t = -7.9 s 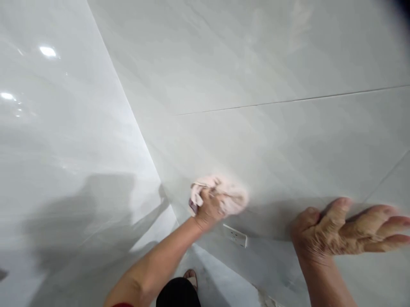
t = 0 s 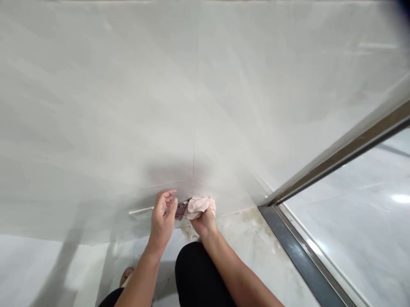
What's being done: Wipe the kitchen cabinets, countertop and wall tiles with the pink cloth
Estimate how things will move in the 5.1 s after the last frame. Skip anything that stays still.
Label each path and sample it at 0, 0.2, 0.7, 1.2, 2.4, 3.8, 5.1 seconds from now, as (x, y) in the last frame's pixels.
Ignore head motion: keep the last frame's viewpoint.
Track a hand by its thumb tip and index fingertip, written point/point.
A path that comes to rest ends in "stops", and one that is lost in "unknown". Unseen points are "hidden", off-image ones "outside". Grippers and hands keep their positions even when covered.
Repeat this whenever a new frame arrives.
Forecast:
pink cloth with purple band: (197, 207) (196, 208) (190, 164) (215, 209) (200, 218) (288, 148) (135, 180)
left hand: (176, 198)/(175, 193) (171, 201)/(171, 195) (158, 201)/(159, 192) (165, 206)/(167, 198) (189, 246)/(189, 198) (178, 204)/(180, 193) (95, 209)/(106, 205)
right hand: (198, 196)/(190, 202) (202, 200)/(196, 196) (176, 173)/(174, 163) (220, 204)/(216, 198) (199, 214)/(210, 192) (274, 148)/(298, 138) (122, 199)/(108, 184)

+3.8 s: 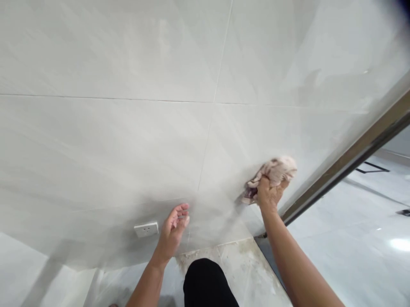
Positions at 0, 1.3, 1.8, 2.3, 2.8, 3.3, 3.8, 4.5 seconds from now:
pink cloth with purple band: (272, 177) (156, 191) (177, 175) (122, 192) (153, 190) (77, 193) (119, 225) (127, 270)
left hand: (188, 215)/(188, 207) (121, 212)/(127, 211) (133, 211)/(137, 209) (92, 227)/(93, 225) (97, 228)/(99, 225) (80, 239)/(81, 235) (104, 233)/(104, 235) (135, 271)/(117, 246)
right hand: (262, 176)/(280, 170) (142, 207)/(134, 192) (171, 182)/(169, 164) (108, 218)/(103, 203) (150, 198)/(140, 191) (72, 211)/(39, 208) (112, 242)/(105, 237) (125, 256)/(123, 243)

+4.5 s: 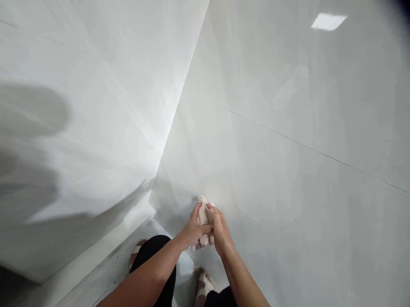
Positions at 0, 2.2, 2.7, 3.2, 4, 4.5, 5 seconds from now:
pink cloth with purple band: (204, 222) hidden (179, 160) (190, 184) (199, 115) (170, 170) (174, 132)
right hand: (210, 213)/(206, 206) (217, 216)/(211, 215) (209, 215)/(204, 214) (210, 216)/(204, 214) (202, 221)/(196, 221) (191, 217)/(185, 219) (191, 218)/(185, 219)

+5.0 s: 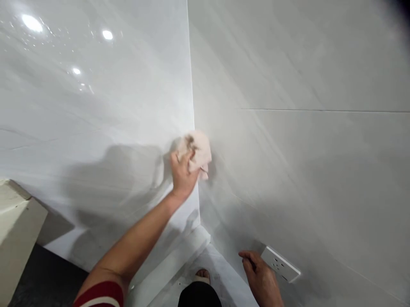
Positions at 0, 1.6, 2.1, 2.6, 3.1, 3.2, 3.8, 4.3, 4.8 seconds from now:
pink cloth with purple band: (195, 153) hidden (196, 175) (187, 168) (185, 167) (188, 171) stops
left hand: (197, 167)/(193, 154) (231, 217)/(235, 220) unknown

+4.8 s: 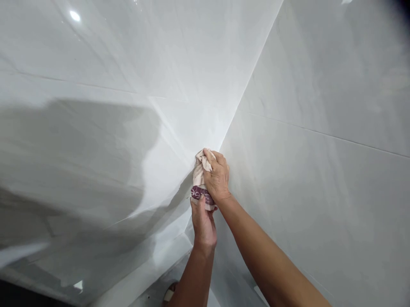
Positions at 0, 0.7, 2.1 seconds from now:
pink cloth with purple band: (204, 178) (205, 176) (232, 110)
left hand: (204, 194)/(202, 187) (203, 195)/(202, 188) (243, 125)/(243, 109)

